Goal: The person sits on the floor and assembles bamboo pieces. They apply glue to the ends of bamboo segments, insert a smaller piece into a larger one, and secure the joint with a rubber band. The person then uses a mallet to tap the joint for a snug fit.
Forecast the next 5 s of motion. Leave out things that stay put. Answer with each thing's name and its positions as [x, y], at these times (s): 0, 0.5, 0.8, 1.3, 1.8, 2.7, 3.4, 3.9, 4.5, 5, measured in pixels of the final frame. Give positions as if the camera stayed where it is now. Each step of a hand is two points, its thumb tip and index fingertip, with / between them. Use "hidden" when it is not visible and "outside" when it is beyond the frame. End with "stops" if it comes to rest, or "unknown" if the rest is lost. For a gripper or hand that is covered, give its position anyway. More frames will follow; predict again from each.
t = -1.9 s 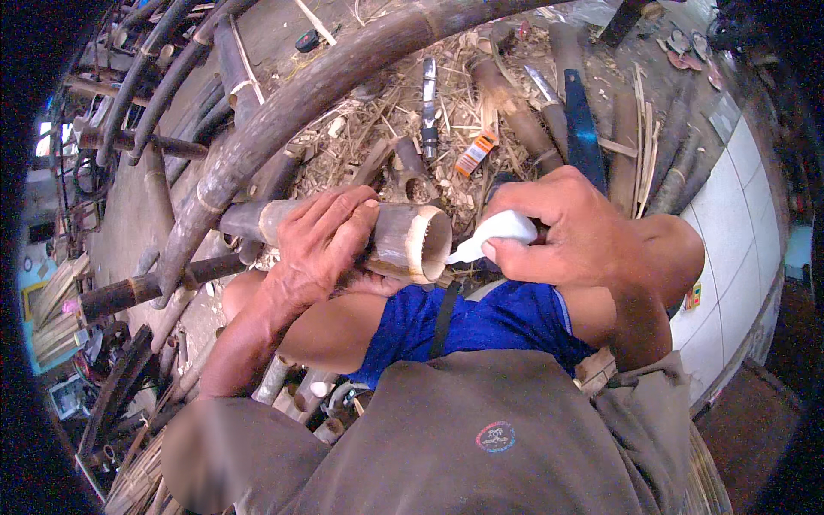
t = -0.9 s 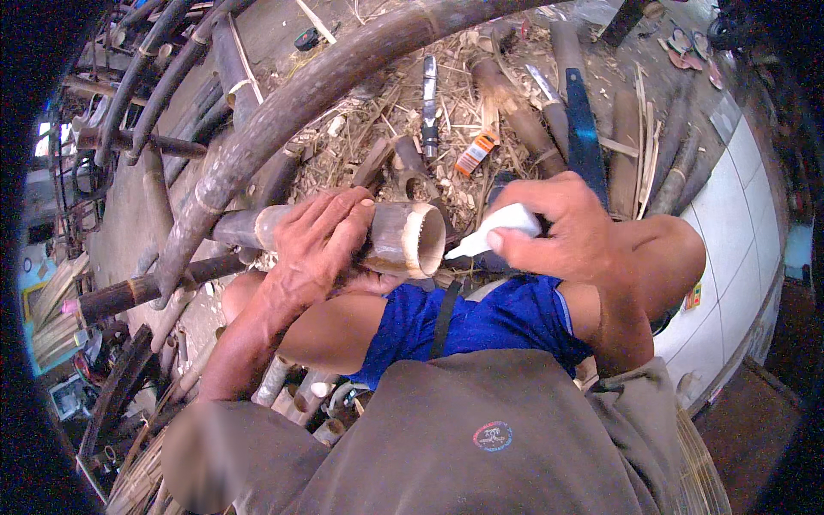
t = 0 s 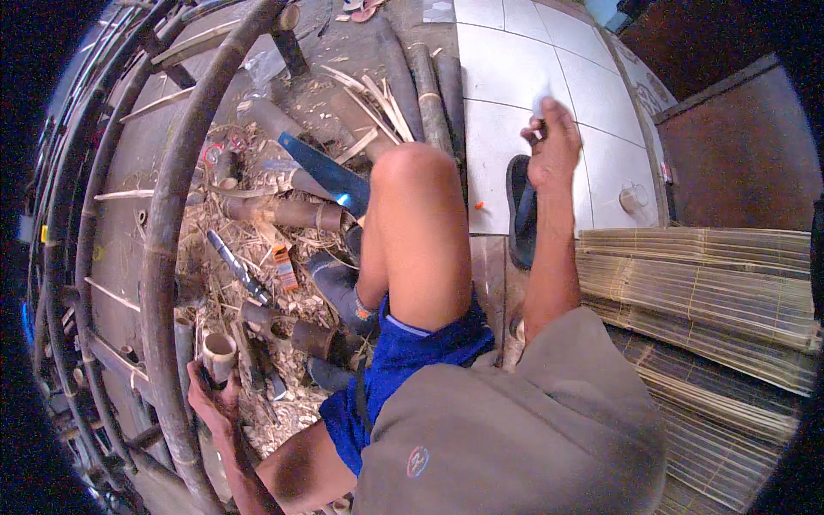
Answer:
short bamboo tube with a pale trimmed end: [224, 386] [227, 358] [234, 360] [254, 354] [272, 359] [279, 350] [278, 347] [281, 350] [280, 345] [281, 365]
small white glue bottle: [543, 106] [503, 167] [501, 171] [501, 175] [500, 178] [502, 179] [502, 179] [502, 179] hidden hidden
orange glue bottle cap: [480, 206] [480, 206] [480, 206] [480, 206] [480, 206] [513, 174] [507, 163] [505, 165] hidden hidden
left hand: [231, 369]/[202, 359] [244, 340]/[219, 334] [250, 338]/[228, 335] [261, 315]/[237, 310] [272, 327]/[250, 318] [282, 316]/[268, 310] [285, 317]/[267, 309] [287, 320]/[270, 313] [296, 311]/[272, 314] [292, 314]/[264, 311]
right hand: [546, 104]/[543, 105] [495, 168]/[505, 162] [496, 172]/[507, 170] [510, 177]/[516, 180] [491, 180]/[507, 177] [512, 175]/[516, 170] [504, 165]/[511, 161] [505, 167]/[511, 163] [518, 165]/[518, 160] [525, 161]/[521, 160]

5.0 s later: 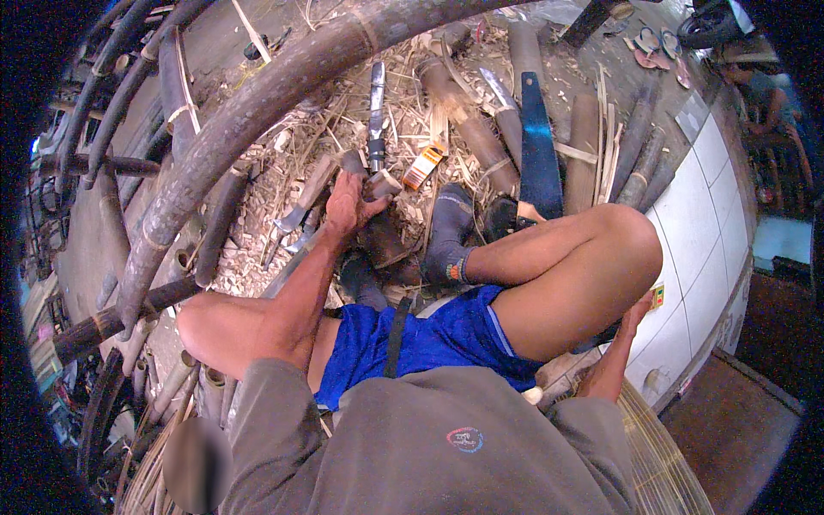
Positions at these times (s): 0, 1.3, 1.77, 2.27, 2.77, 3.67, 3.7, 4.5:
small white glue bottle: hidden [509, 204] [501, 212] [492, 212] [460, 222] [410, 219] [409, 218] [395, 200]
orange glue bottle cap: hidden [516, 214] [490, 224] [478, 225] [458, 234] [439, 241] [439, 241] [443, 225]
left hand: [392, 198]/[370, 169] [471, 191]/[489, 208] [439, 202]/[453, 218] [431, 200]/[444, 214] [421, 201]/[433, 214] [412, 204]/[422, 220] [411, 203]/[420, 219] [409, 196]/[420, 209]
right hand: [641, 292]/[638, 288] [497, 223]/[499, 206] [470, 240]/[475, 218] [469, 238]/[480, 229] [456, 244]/[467, 241] [441, 255]/[456, 255] [441, 253]/[455, 254] [449, 243]/[458, 238]

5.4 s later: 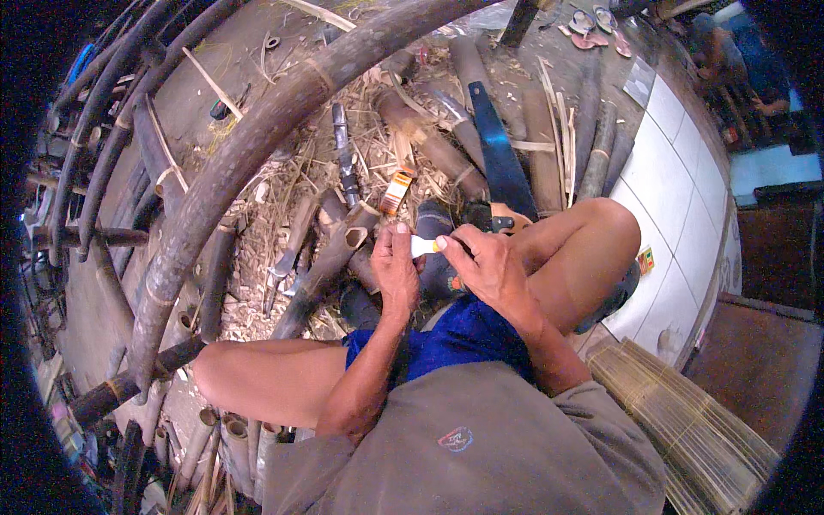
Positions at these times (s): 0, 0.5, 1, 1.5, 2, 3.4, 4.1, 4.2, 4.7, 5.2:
small white glue bottle: [422, 246] [427, 240] [473, 198] [448, 185] [446, 196] hidden hidden hidden hidden hidden
orange glue bottle cap: [438, 246] [445, 240] [497, 203] [470, 186] [468, 193] hidden hidden hidden hidden hidden
orange and white glue box: [395, 191] [395, 191] [403, 179] [428, 181] [430, 199] [438, 204] [694, 252] [673, 279] [640, 323] [624, 319]
left hand: [399, 222]/[411, 236] [407, 218]/[419, 231] [417, 188]/[390, 176] [431, 196]/[419, 170] [436, 217]/[427, 187] [442, 226]/[433, 186] [356, 191]/[329, 158] [316, 197]/[290, 167] [112, 336]/[98, 310] [263, 326]/[249, 333]
right hand: [445, 244]/[452, 239] [446, 239]/[452, 235] [503, 203]/[501, 198] [478, 185]/[475, 181] [474, 189]/[474, 183] [449, 221]/[448, 190] [699, 258]/[708, 256] [680, 280]/[686, 279] [634, 316]/[644, 317] [618, 313]/[630, 313]

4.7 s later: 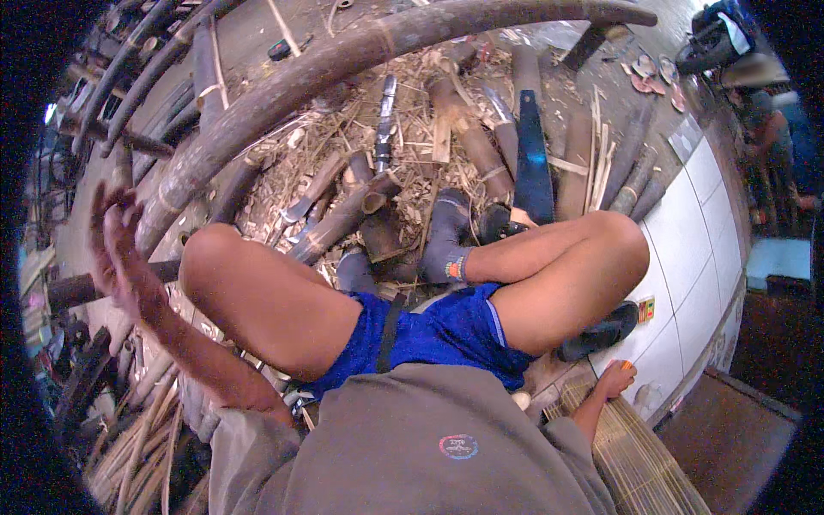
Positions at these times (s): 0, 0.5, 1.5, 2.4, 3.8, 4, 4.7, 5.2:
orange and white glue box: [626, 368] [611, 360] stops
left hand: [111, 216]/[106, 189] [261, 247]/[244, 251] [303, 230]/[276, 222] [217, 217]/[202, 205] [545, 28]/outside [539, 29]/outside [543, 35]/outside [553, 34]/outside
right hand: [621, 360]/[630, 364] [607, 353]/[618, 356] [665, 326]/[674, 330] [595, 223]/[584, 232] [597, 85]/[601, 90] [587, 73]/[594, 76] [593, 76]/[595, 83] [609, 76]/[598, 75]

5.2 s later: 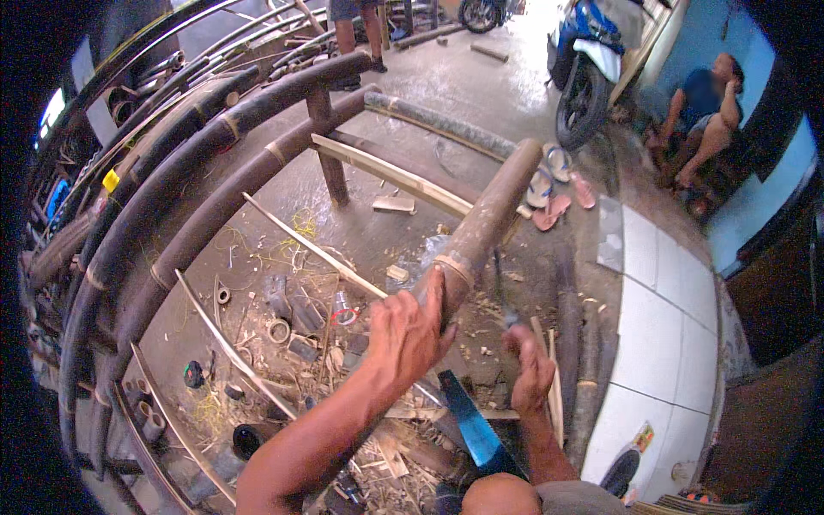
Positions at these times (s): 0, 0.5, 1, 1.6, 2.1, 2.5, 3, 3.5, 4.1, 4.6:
long black rubber strip: [502, 294] [466, 455] outside outside [391, 488] [392, 478] [368, 506] outside outside outside
left hand: [448, 334]/[435, 271] [463, 465]/[467, 458] outside outside outside/[341, 499] outside/[353, 500] outside/[336, 514] outside outside outside
right hand: [529, 340]/[515, 329] [519, 497]/[493, 466] outside outside [400, 495]/[400, 498] [398, 487]/[399, 488] [381, 502]/[380, 502] outside/[362, 510] outside outside

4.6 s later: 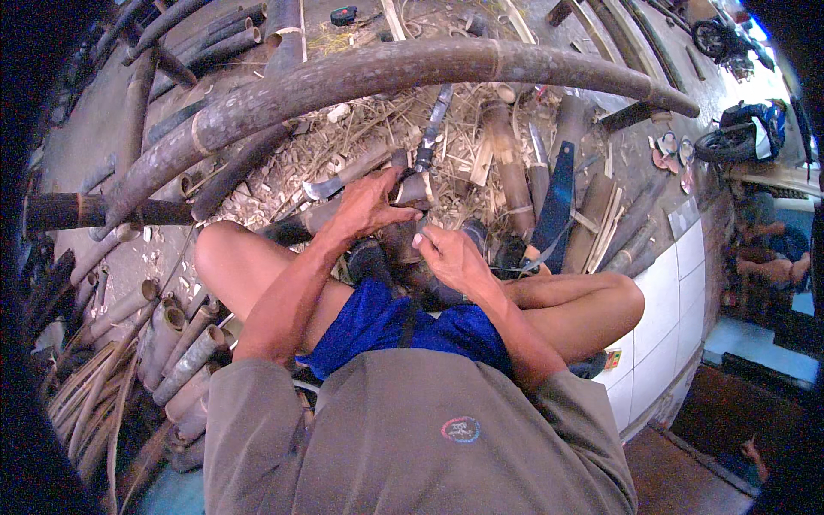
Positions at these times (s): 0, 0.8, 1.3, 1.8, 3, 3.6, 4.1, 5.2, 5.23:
short bamboo tube with a pale trimmed end: [337, 214] [338, 229] [341, 240] [341, 243] [339, 246] [351, 241] [344, 240] [351, 247] [351, 247]
left hand: [417, 217]/[400, 175] [415, 243]/[415, 193] [415, 244]/[417, 213] [418, 215]/[411, 217] [410, 204]/[404, 203] [409, 203]/[405, 200] [405, 199]/[401, 194] [412, 209]/[409, 201] [412, 209]/[409, 202]
right hand: [418, 240]/[430, 247] [422, 239]/[431, 242] [426, 231]/[421, 243] [432, 237]/[428, 248] [427, 216]/[435, 213] [428, 241]/[425, 240] [425, 263]/[434, 265] [429, 204]/[434, 215] [430, 205]/[435, 216]

